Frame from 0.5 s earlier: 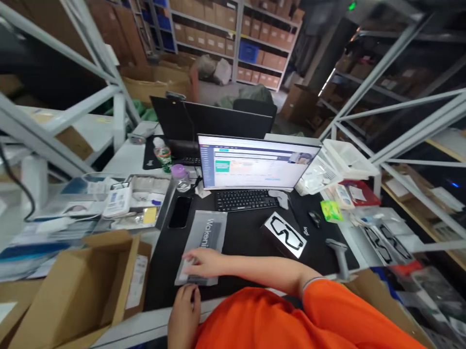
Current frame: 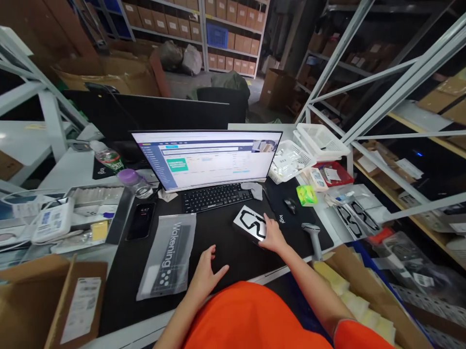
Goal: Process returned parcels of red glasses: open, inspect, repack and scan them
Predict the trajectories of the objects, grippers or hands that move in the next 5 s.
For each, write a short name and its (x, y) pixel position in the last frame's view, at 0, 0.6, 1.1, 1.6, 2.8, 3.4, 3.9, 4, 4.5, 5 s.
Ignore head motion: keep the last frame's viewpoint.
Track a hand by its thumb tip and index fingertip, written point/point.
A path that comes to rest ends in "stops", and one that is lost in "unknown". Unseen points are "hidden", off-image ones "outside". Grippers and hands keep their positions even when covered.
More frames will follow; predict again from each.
white box sleeve with glasses print: (252, 225) (235, 241) (250, 252) (250, 242) (239, 251) (224, 251) (221, 254) (219, 257) (207, 276) (199, 261)
white inner box tray: hidden hidden hidden hidden (263, 235) (254, 231) (254, 231) (253, 231) (249, 239) (251, 236)
left hand: (220, 265)/(214, 251) (238, 257)/(214, 238) (251, 273)/(244, 225) (245, 262)/(234, 235) (222, 272)/(223, 242) (207, 274)/(208, 244) (203, 278)/(204, 247) (201, 283)/(201, 252) (188, 304)/(182, 275) (202, 275)/(181, 252)
right hand: (263, 244)/(265, 215) (253, 256)/(254, 225) (253, 254)/(256, 250) (263, 225)/(264, 232) (268, 227)/(270, 232) (263, 222)/(264, 227) (266, 220)/(269, 225) (265, 219)/(268, 224) (265, 223)/(266, 226) (270, 231)/(268, 214)

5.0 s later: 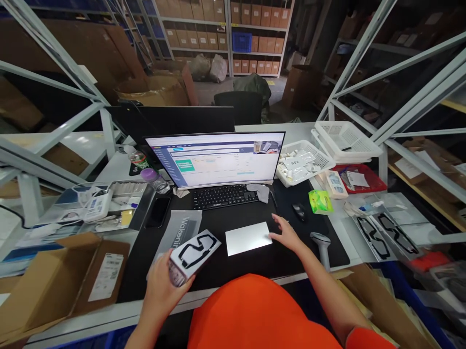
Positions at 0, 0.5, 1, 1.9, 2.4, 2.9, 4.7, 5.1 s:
white box sleeve with glasses print: (194, 255) (205, 235) (208, 238) (201, 225) (206, 223) (202, 226) stops
white inner box tray: (248, 238) (238, 243) (239, 262) (262, 227) stops
black zippered glasses case: hidden hidden (245, 232) (244, 237) (240, 235) (240, 235) (249, 241) (253, 250)
left hand: (192, 269)/(176, 245) (205, 255)/(186, 227) (187, 248)/(214, 222) (212, 223)/(180, 212) (216, 227)/(195, 212) (226, 283)/(225, 262) (246, 239)/(237, 222) (258, 252)/(251, 223)
right hand: (269, 235)/(269, 217) (266, 248)/(261, 220) (267, 272)/(254, 273) (257, 237)/(253, 229) (255, 213)/(255, 214) unknown

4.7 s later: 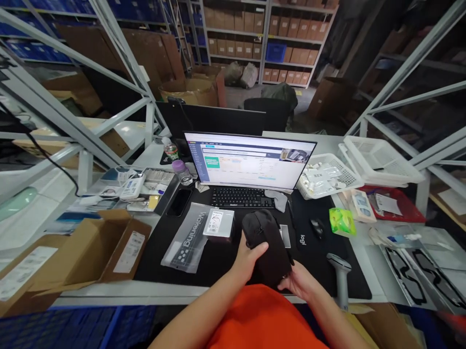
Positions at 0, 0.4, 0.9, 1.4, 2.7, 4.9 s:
black zippered glasses case: (267, 247) (275, 258) (274, 260) (267, 233) (239, 273) (260, 257)
grey pouch with blue drawstring: hidden hidden hidden (283, 227) (247, 250) (259, 275)
left hand: (267, 244)/(257, 226) (277, 261)/(270, 229) (264, 236)/(264, 231) unknown
right hand: (283, 254)/(270, 264) (287, 256)/(281, 243) (282, 287)/(276, 287) (284, 266)/(275, 263) (257, 261)/(260, 253) (276, 271)/(266, 266)

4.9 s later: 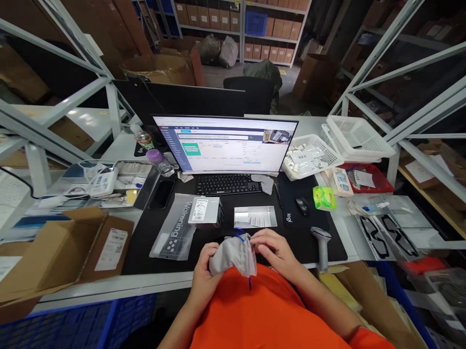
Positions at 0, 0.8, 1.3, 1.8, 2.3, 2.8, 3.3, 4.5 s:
grey pouch with blue drawstring: (234, 255) (243, 246) (202, 246) (200, 244) (204, 241) stops
red glasses with mirrored lens: hidden hidden (262, 220) (247, 228) (241, 240) (181, 225) (204, 232) (250, 226)
small clear plastic sleeve: hidden hidden hidden hidden (248, 244) (251, 232) hidden hidden
left hand: (230, 263)/(221, 258) (226, 248)/(227, 245) (185, 251)/(184, 250) (206, 252)/(193, 234) (236, 252)/(232, 246) (173, 230)/(176, 230) (198, 230)/(199, 231) (233, 254)/(231, 235)
right hand: (260, 249)/(250, 246) (261, 243)/(256, 239) (282, 222)/(279, 223) (262, 228)/(265, 237) (251, 235)/(256, 236) (245, 233)/(249, 236) (231, 248)/(230, 242) (274, 221)/(265, 218)

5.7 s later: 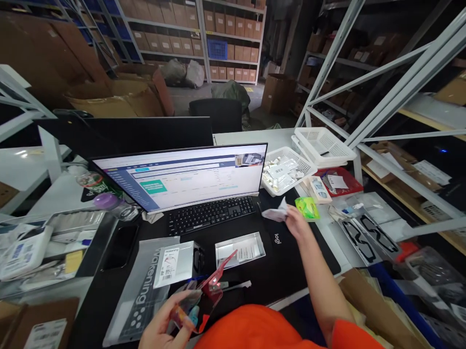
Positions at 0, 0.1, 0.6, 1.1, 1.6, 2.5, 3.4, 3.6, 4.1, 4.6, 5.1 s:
red glasses with mirrored lens: (206, 295) (203, 297) (230, 288) (234, 288) (244, 284) (238, 289) (251, 280) (249, 290) (255, 296) (254, 299) (247, 296)
light grey cleaning cloth: (276, 211) (296, 224) (325, 263) (244, 321) (265, 307) (272, 283) (269, 316) (281, 273) (296, 277) (277, 325) (259, 321)
right hand: (281, 205)/(282, 213) (302, 220)/(307, 228) (343, 261)/(340, 271) (251, 333)/(255, 316) (263, 282)/(284, 284) (273, 258)/(291, 260) (257, 332)/(235, 321) (284, 272)/(275, 252) (314, 265)/(307, 256) (285, 319)/(282, 319) (259, 318)/(266, 307)

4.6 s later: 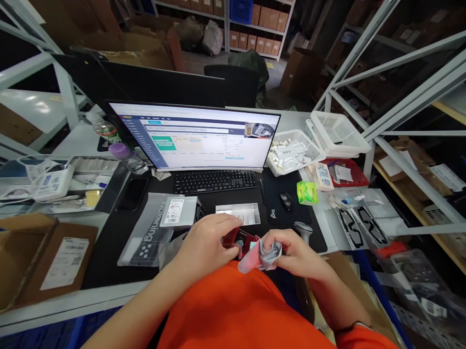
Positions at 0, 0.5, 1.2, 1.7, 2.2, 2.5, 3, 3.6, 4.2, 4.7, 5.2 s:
red glasses with mirrored lens: (245, 242) (239, 239) (236, 218) (244, 226) (243, 227) (247, 220) (248, 219) (224, 230) (231, 216) (266, 212) (273, 208)
light grey cleaning cloth: (262, 255) (247, 250) (253, 232) (257, 241) (262, 234) (266, 222) (259, 221) (287, 211) (283, 209) stops
left hand: (230, 240)/(243, 225) (228, 233)/(239, 230) (234, 241)/(236, 221) (233, 235)/(239, 230) (226, 234)/(235, 226) (227, 237)/(240, 229) (220, 245)/(236, 237) (211, 239)/(222, 227) (241, 236)/(225, 212) (208, 245)/(207, 234) (246, 237)/(242, 232)
right hand: (269, 260)/(266, 259) (246, 256)/(254, 250) (246, 238)/(254, 243) (244, 247)/(255, 254) (243, 252)/(258, 243) (271, 218)/(277, 217) (261, 232)/(253, 212) (280, 212)/(282, 207) (244, 242)/(234, 232) (280, 228)/(278, 231) (287, 228)/(287, 231)

